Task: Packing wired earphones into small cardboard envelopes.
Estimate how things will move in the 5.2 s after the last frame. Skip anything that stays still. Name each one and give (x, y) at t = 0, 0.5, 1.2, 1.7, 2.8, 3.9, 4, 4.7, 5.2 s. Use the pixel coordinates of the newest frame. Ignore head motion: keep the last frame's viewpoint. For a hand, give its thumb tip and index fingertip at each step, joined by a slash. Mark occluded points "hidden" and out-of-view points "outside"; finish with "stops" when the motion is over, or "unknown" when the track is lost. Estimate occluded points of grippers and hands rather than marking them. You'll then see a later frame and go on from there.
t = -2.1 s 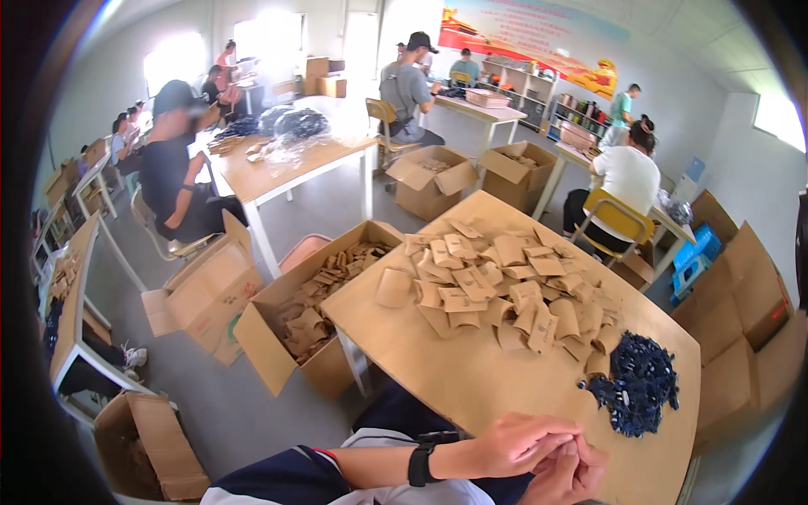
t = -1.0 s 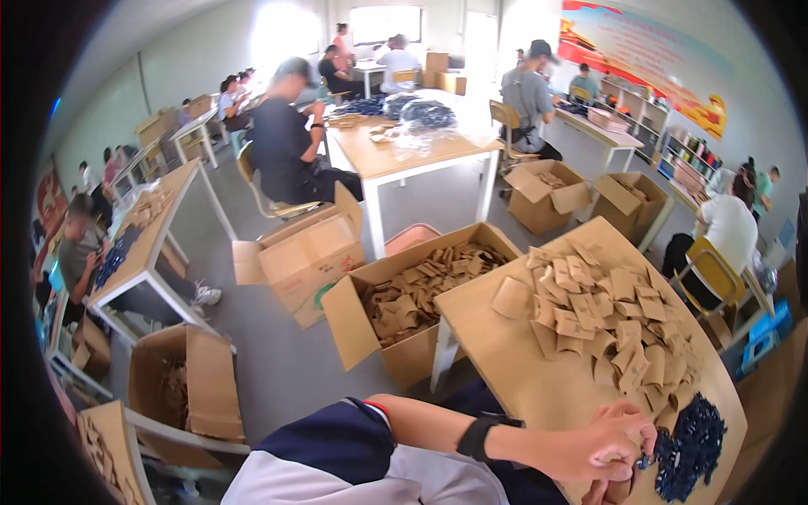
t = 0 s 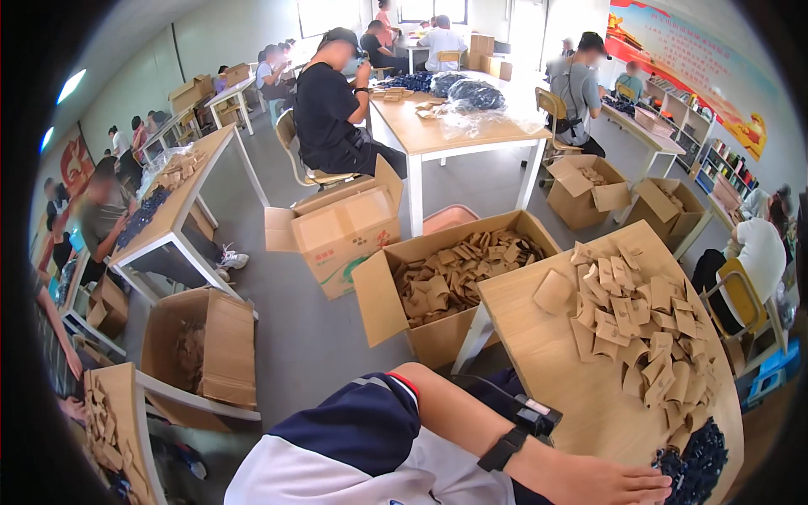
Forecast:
coiled navy wired earphones: hidden hidden hidden hidden hidden (676, 465) (674, 462) outside (611, 487)
left hand: outside/(648, 504) (649, 504)/(663, 486) (629, 504)/(653, 491) outside outside outside outside outside (636, 456)/(648, 445)
right hand: (617, 504)/(624, 499) outside outside outside outside (688, 463)/(690, 457) (691, 465)/(694, 458) outside (598, 495)/(632, 471)

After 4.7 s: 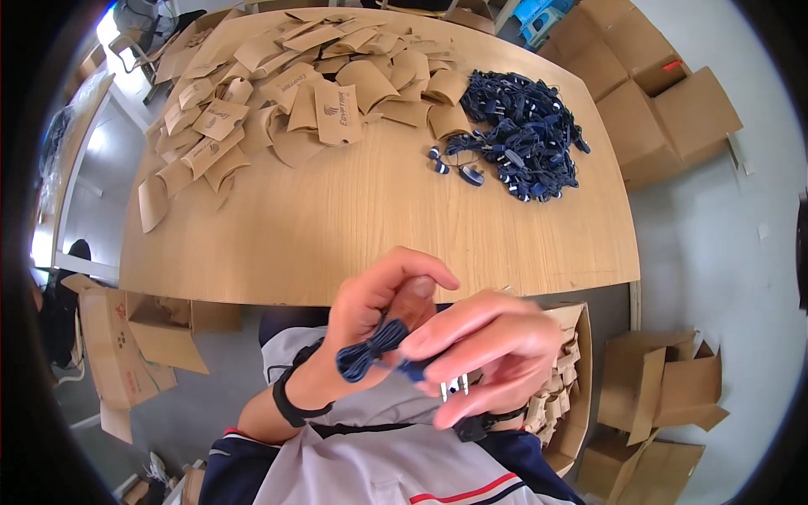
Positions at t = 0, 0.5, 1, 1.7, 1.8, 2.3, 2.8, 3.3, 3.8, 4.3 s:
coiled navy wired earphones: (385, 352) (385, 288) (428, 294) (441, 269) (448, 259) (501, 201) (459, 315) (407, 295) hidden hidden
small cardboard envelope: (208, 193) (208, 193) (208, 193) (208, 193) (206, 199) (335, 277) (416, 296) (392, 302) (384, 296) (392, 248)
left hand: (435, 291)/(446, 279) (368, 222)/(363, 196) (401, 317)/(397, 297) (184, 215)/(190, 182) (188, 208)/(195, 177) (340, 286)/(352, 241) (424, 324)/(431, 275) (427, 334)/(438, 287) (402, 315)/(410, 287) (370, 225)/(434, 221)
right hand: (440, 410)/(434, 375) (385, 312)/(387, 243) (432, 300)/(431, 258) (462, 260)/(464, 232) (472, 247)/(478, 213) (534, 222)/(607, 131) (508, 352)/(508, 281) (411, 312)/(408, 282) (403, 301)/(383, 277) (401, 292)/(420, 247)

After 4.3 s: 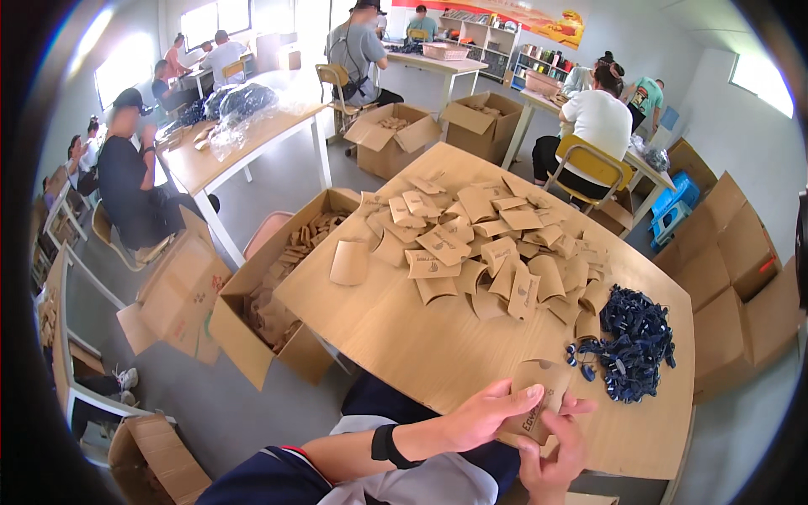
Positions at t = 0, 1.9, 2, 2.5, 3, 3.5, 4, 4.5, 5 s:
small cardboard envelope: (534, 404) (559, 462) (565, 448) (554, 434) (544, 420) (572, 421) (556, 446) (513, 504) (610, 475)
left hand: (537, 387)/(566, 397) (557, 450)/(562, 409) (552, 453)/(560, 407) (557, 443)/(565, 440) (549, 418)/(585, 383) (551, 417)/(566, 403) (544, 430)/(559, 432) (521, 498)/(536, 493) (539, 485)/(601, 446)
right hand: (525, 432)/(552, 409) (515, 448)/(536, 424) (504, 460)/(521, 434) (575, 441)/(585, 412) (567, 425)/(570, 422) (555, 426)/(571, 418) (534, 423)/(546, 404) outside/(489, 497) (581, 481)/(601, 445)

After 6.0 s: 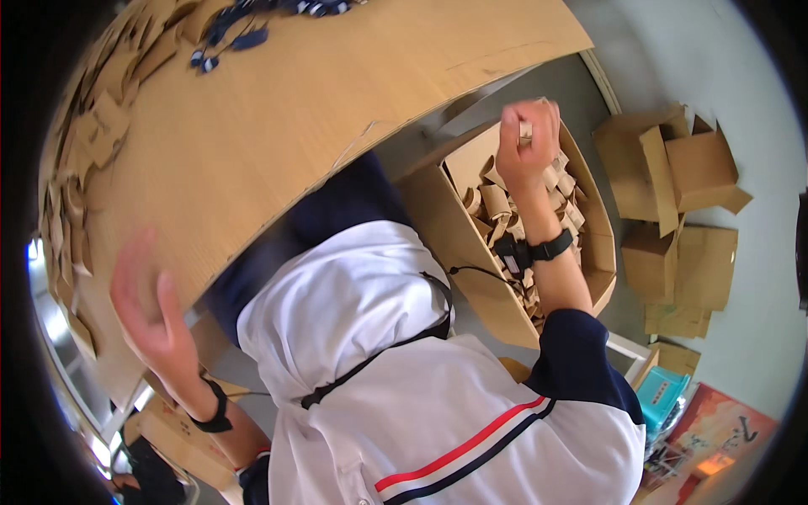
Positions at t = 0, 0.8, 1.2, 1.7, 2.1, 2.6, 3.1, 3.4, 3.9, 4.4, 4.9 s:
large open cardboard box: (518, 234) (518, 234) (518, 234) (518, 234) (518, 220) (517, 221) (520, 223) (530, 228) (537, 204) (548, 210) (546, 203)
heap of packed cardboard envelopes: (524, 227) (524, 227) (524, 227) (524, 227) (523, 230) (531, 224) (556, 217) (556, 217) (515, 205) (539, 208) (535, 202)
left hand: (161, 277)/(131, 244) (413, 244)/(435, 233) (394, 248)/(411, 239) (467, 222)/(479, 196) (473, 233)/(475, 215) (461, 212)/(473, 196) (493, 191)/(514, 164) (515, 205)/(548, 181) (484, 123)/(496, 101) (483, 119)/(490, 98) (481, 118)/(484, 97)
right hand: (503, 112)/(508, 107) (496, 163)/(499, 177) (510, 170)/(513, 189) (519, 144)/(531, 135) (558, 181)/(562, 182) (527, 149)/(525, 161) (561, 148)/(556, 144) (582, 147)/(557, 139) (558, 229)/(567, 233) (515, 173)/(532, 165) (472, 222)/(473, 199)

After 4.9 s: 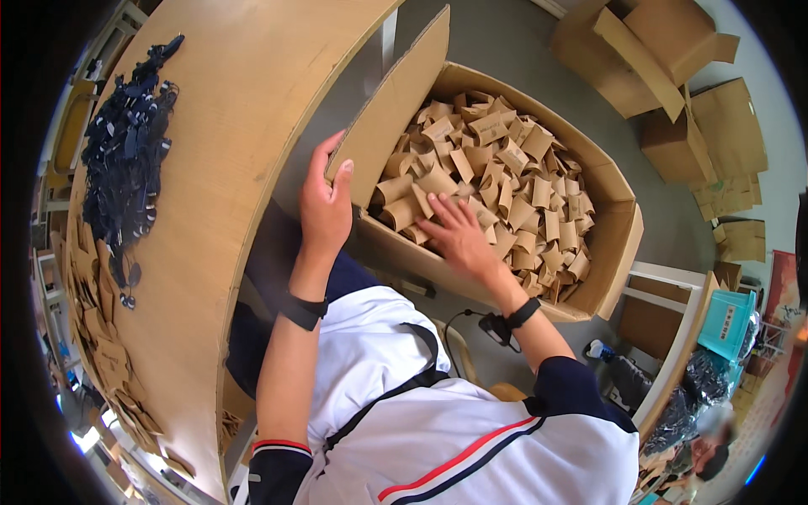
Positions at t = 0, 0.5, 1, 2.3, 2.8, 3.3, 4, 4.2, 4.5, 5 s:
large open cardboard box: (492, 189) (487, 195) (491, 190) (487, 205) (486, 210) (346, 347) stops
heap of packed cardboard envelopes: (486, 189) (475, 193) (478, 193) (477, 195) (357, 404) stops
coiled navy wired earphones: hidden hidden hidden hidden hidden hidden (133, 259) (101, 259) (56, 341) (104, 417)
left hand: (350, 162)/(344, 135) (350, 167)/(345, 142) (352, 166)/(347, 141) (333, 162)/(321, 140) (351, 181)/(310, 150) (325, 327)/(297, 276) (191, 387)/(175, 375) (191, 388)/(177, 378) (166, 415)/(143, 396) (118, 421)/(108, 391)
right hand: (438, 238)/(426, 215) (517, 126)/(514, 109) (481, 132)/(480, 110) (571, 190)/(569, 180) (389, 311)/(374, 292) (390, 357)/(354, 336) (136, 258)/(133, 251) (80, 249)/(84, 240) unknown

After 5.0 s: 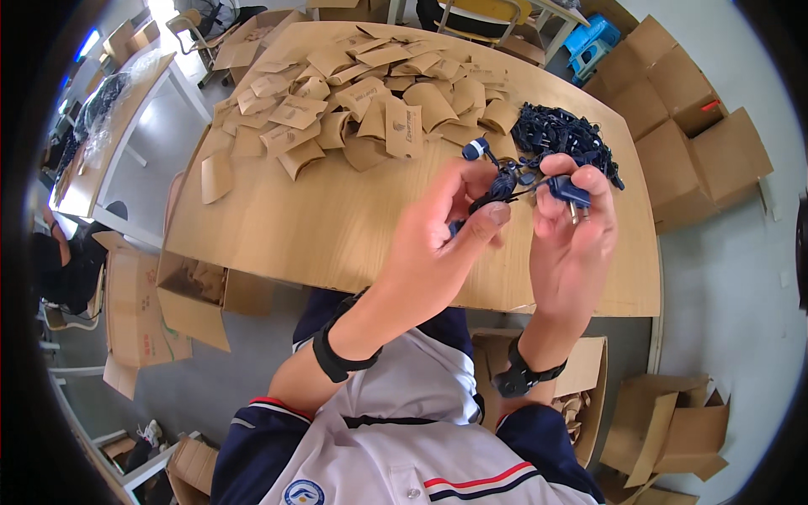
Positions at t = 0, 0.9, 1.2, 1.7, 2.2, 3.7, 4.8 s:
coiled navy wired earphones: (508, 184) (490, 156) (504, 142) (505, 202) (508, 180) (540, 143) (455, 277)
coiled navy wired earphones: (461, 227) (444, 221) (444, 207) (447, 210) (443, 248) stops
small cardboard envelope: (217, 177) (217, 177) (217, 177) (217, 177) (217, 177) (231, 211) (430, 295)
left hand: (503, 210)/(499, 185) (494, 168)/(506, 159) (499, 144)/(482, 91) (502, 177)/(508, 119) (487, 143)/(496, 160) (212, 225)/(222, 198) (474, 316)/(485, 268)
right hand: (582, 196)/(572, 171) (575, 189)/(563, 173) (560, 184)/(550, 171) (585, 192)/(582, 177) (514, 191)/(516, 157) (557, 142)/(589, 91) (484, 280)/(466, 254)

